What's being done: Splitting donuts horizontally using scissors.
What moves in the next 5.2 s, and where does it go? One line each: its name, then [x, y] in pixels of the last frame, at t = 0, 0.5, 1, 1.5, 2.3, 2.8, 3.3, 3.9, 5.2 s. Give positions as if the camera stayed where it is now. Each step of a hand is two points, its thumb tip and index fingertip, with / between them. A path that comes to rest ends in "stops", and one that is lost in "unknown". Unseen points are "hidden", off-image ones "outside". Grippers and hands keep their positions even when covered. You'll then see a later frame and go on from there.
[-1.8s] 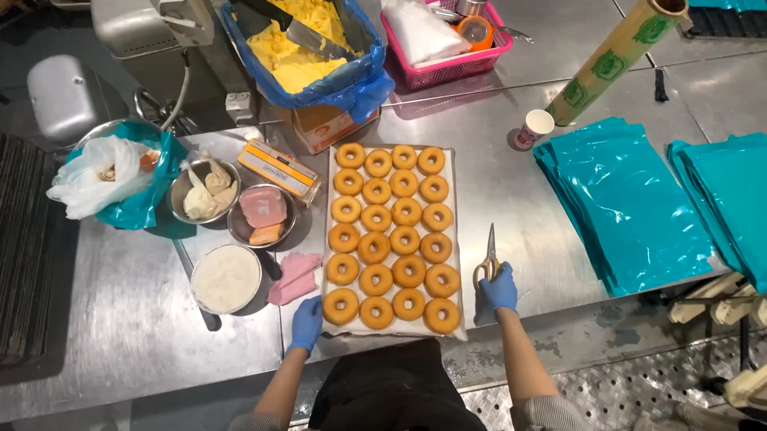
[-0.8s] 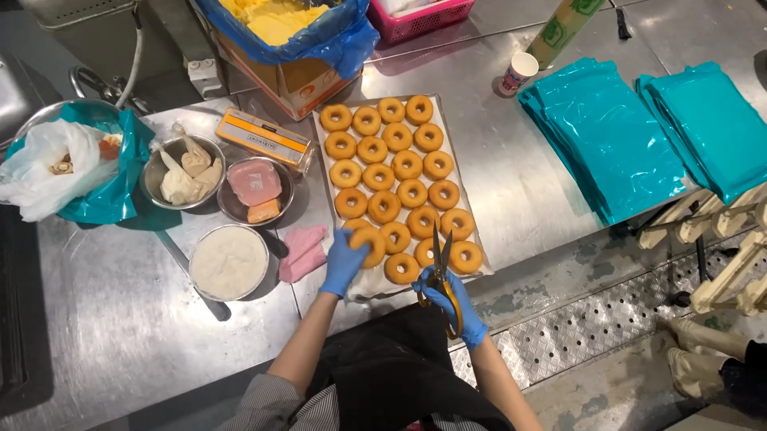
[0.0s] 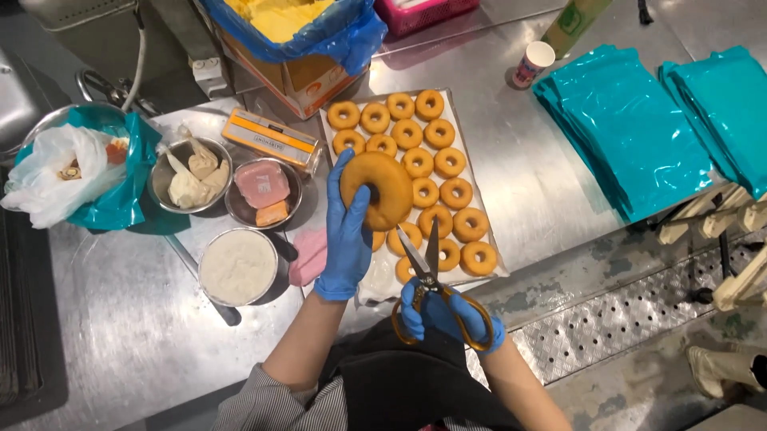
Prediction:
gold-handled scissors: [430, 283] [437, 272] [430, 266] [450, 276] [458, 273] [452, 265] [456, 284] [464, 279] [447, 276]
golden ring donut: [376, 190] [395, 197] [397, 210] [416, 221] [422, 209] [460, 220] [454, 232] [533, 288] [560, 278]
left hand: [364, 184]/[350, 146] [384, 200]/[366, 163] [383, 206]/[367, 174] [398, 206]/[399, 173] [390, 188]/[384, 158] [420, 213]/[416, 175] [403, 195]/[403, 171] [423, 214]/[438, 195] [403, 246]/[423, 199]
right hand: [459, 290]/[407, 297] [465, 291]/[411, 297] [429, 274]/[417, 287] [498, 282]/[428, 302] [500, 290]/[436, 300] [455, 279]/[438, 285] [497, 299]/[431, 312] [517, 291]/[439, 309] [460, 295]/[428, 291]

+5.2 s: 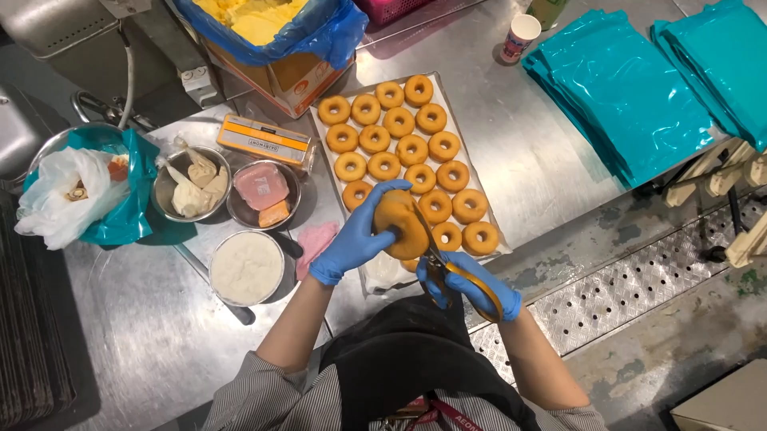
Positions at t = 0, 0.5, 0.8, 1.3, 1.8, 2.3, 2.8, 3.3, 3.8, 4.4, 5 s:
gold-handled scissors: [436, 261] [459, 237] [460, 245] [483, 262] [477, 272] [455, 279] [460, 265] [475, 272] [461, 268] [448, 256] [452, 260]
golden ring donut: [400, 224] [378, 256] [388, 258] [379, 268] stops
golden ring donut: [411, 261] [411, 261] [411, 261] [418, 252] [413, 193] [399, 194] [450, 212] [450, 221] [411, 205] [400, 199] [414, 213]
left hand: [394, 237]/[408, 188] [381, 258]/[379, 240] [380, 257]/[379, 249] [412, 254]/[403, 242] [417, 200]/[400, 164] [390, 178]/[397, 153] [428, 206]/[427, 181] [427, 197]/[430, 177] [400, 186]/[395, 171] [394, 198]/[392, 179] [419, 211]/[423, 187]
right hand: [449, 278]/[420, 278] [455, 250]/[451, 261] [451, 257]/[450, 261] [471, 273]/[467, 271] [481, 286]/[452, 278] [485, 296]/[431, 302] [483, 275]/[437, 286] [512, 295]/[453, 305] [499, 279]/[444, 293] [447, 273]/[438, 282] [492, 263]/[441, 291]

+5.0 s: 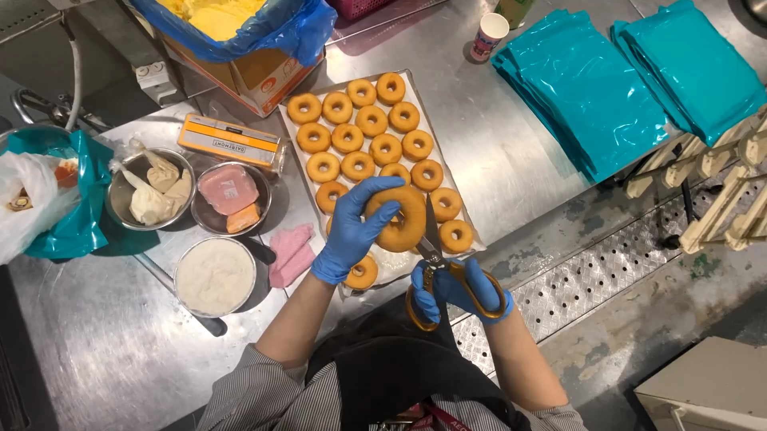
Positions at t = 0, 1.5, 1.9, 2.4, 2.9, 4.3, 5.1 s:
gold-handled scissors: [435, 260] [455, 256] [471, 248] [491, 251] [491, 266] [482, 268] [511, 289]
golden ring donut: [397, 217] [395, 233] [393, 261] [400, 264] [411, 267] stops
golden ring donut: [423, 242] [423, 242] [423, 242] [423, 242] [444, 239] [603, 242] hidden
left hand: [400, 211]/[404, 187] [387, 232]/[384, 173] [399, 259]/[391, 246] [390, 255]/[390, 251] [421, 235]/[410, 229] [447, 201]/[447, 169] [487, 234]/[498, 210]
right hand: [475, 262]/[425, 291] [444, 273]/[447, 284] [467, 261]/[458, 265] [485, 263]/[473, 260] [483, 279]/[469, 268] [515, 286]/[444, 279] [561, 314]/[473, 314]

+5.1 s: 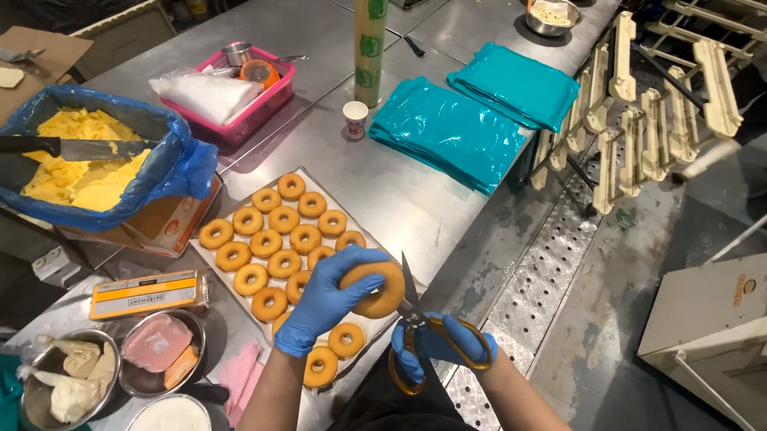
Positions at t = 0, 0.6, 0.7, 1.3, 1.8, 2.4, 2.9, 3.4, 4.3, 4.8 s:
gold-handled scissors: [415, 318] [427, 323] [428, 315] [426, 316] [413, 310] [400, 318] [398, 319] [429, 302] [448, 285] [466, 247]
golden ring donut: [373, 286] [378, 262] [387, 265] [386, 275] [366, 261] [338, 265] [339, 285] [340, 277] [377, 315] [370, 311]
golden ring donut: [395, 291] [395, 291] [395, 291] [395, 291] [395, 291] [395, 291] [395, 291] [395, 291] [395, 291] [412, 277]
left hand: [379, 280]/[382, 257] [369, 251]/[371, 235] [382, 255]/[384, 241] [391, 270]/[395, 256] [357, 268]/[349, 241] [326, 260]/[330, 241] [341, 292]/[322, 243] [340, 286]/[331, 259] [382, 289]/[374, 286] [406, 278]/[392, 271]
right hand: [454, 321]/[398, 356] [464, 330]/[410, 357] [464, 322]/[411, 349] [466, 322]/[408, 349] [420, 325]/[411, 342] [432, 316]/[394, 354] [399, 339]/[407, 351] [428, 320]/[418, 326] [443, 296]/[433, 297] [461, 258]/[451, 261]

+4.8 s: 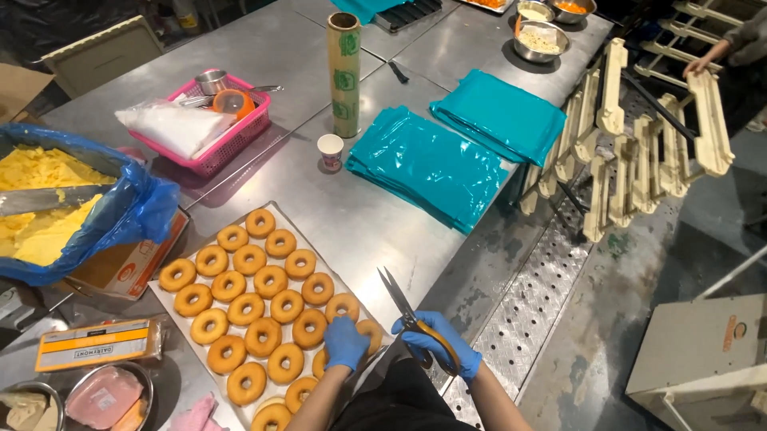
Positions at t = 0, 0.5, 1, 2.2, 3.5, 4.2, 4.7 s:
gold-handled scissors: [410, 321] [408, 310] [377, 355] [352, 396] [344, 391] [343, 394] [366, 371]
golden ring donut: [367, 336] [328, 250] [293, 273] [272, 368] [263, 382] [263, 357] [268, 357]
left hand: [364, 333]/[351, 324] [329, 254]/[311, 227] [296, 260]/[285, 232] [307, 331]/[310, 305] [314, 341]/[321, 317] [292, 316]/[300, 296] [311, 342]/[295, 285]
right hand: [401, 337]/[394, 336] [408, 322]/[386, 324] [402, 362]/[361, 386] [389, 414]/outside [374, 406]/[335, 429] [369, 407]/[334, 428] [352, 391]/[366, 396]

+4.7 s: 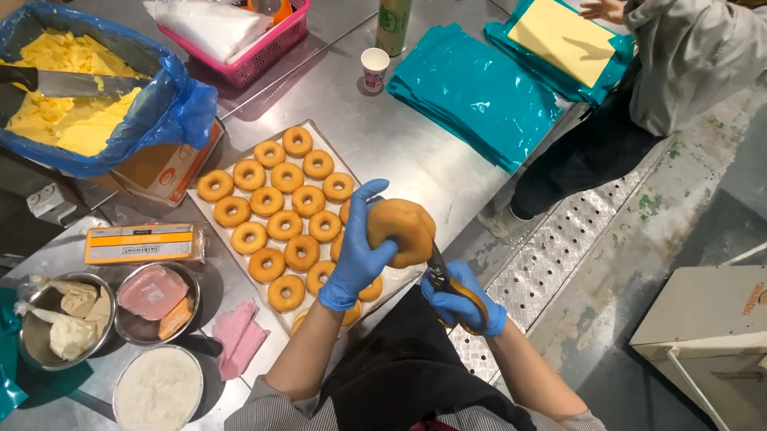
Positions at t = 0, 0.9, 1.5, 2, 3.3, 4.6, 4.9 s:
gold-handled scissors: [440, 278] [457, 271] [457, 273] [461, 275] [443, 280] stops
golden ring donut: [399, 232] [397, 270] stops
golden ring donut: [367, 223] [367, 223] [429, 214] [438, 221] [404, 222] [398, 222] [415, 245]
left hand: [394, 243]/[383, 188] [391, 265]/[390, 255] [384, 229]/[380, 228] [385, 222]/[370, 212] [392, 217]/[387, 186] [379, 199]/[377, 181] [412, 223]/[416, 208]
right hand: [431, 292]/[434, 301] [445, 284]/[448, 287] [446, 288]/[447, 290] [446, 288]/[446, 286] [474, 288]/[416, 303] [479, 305]/[424, 315] [482, 304]/[421, 313]

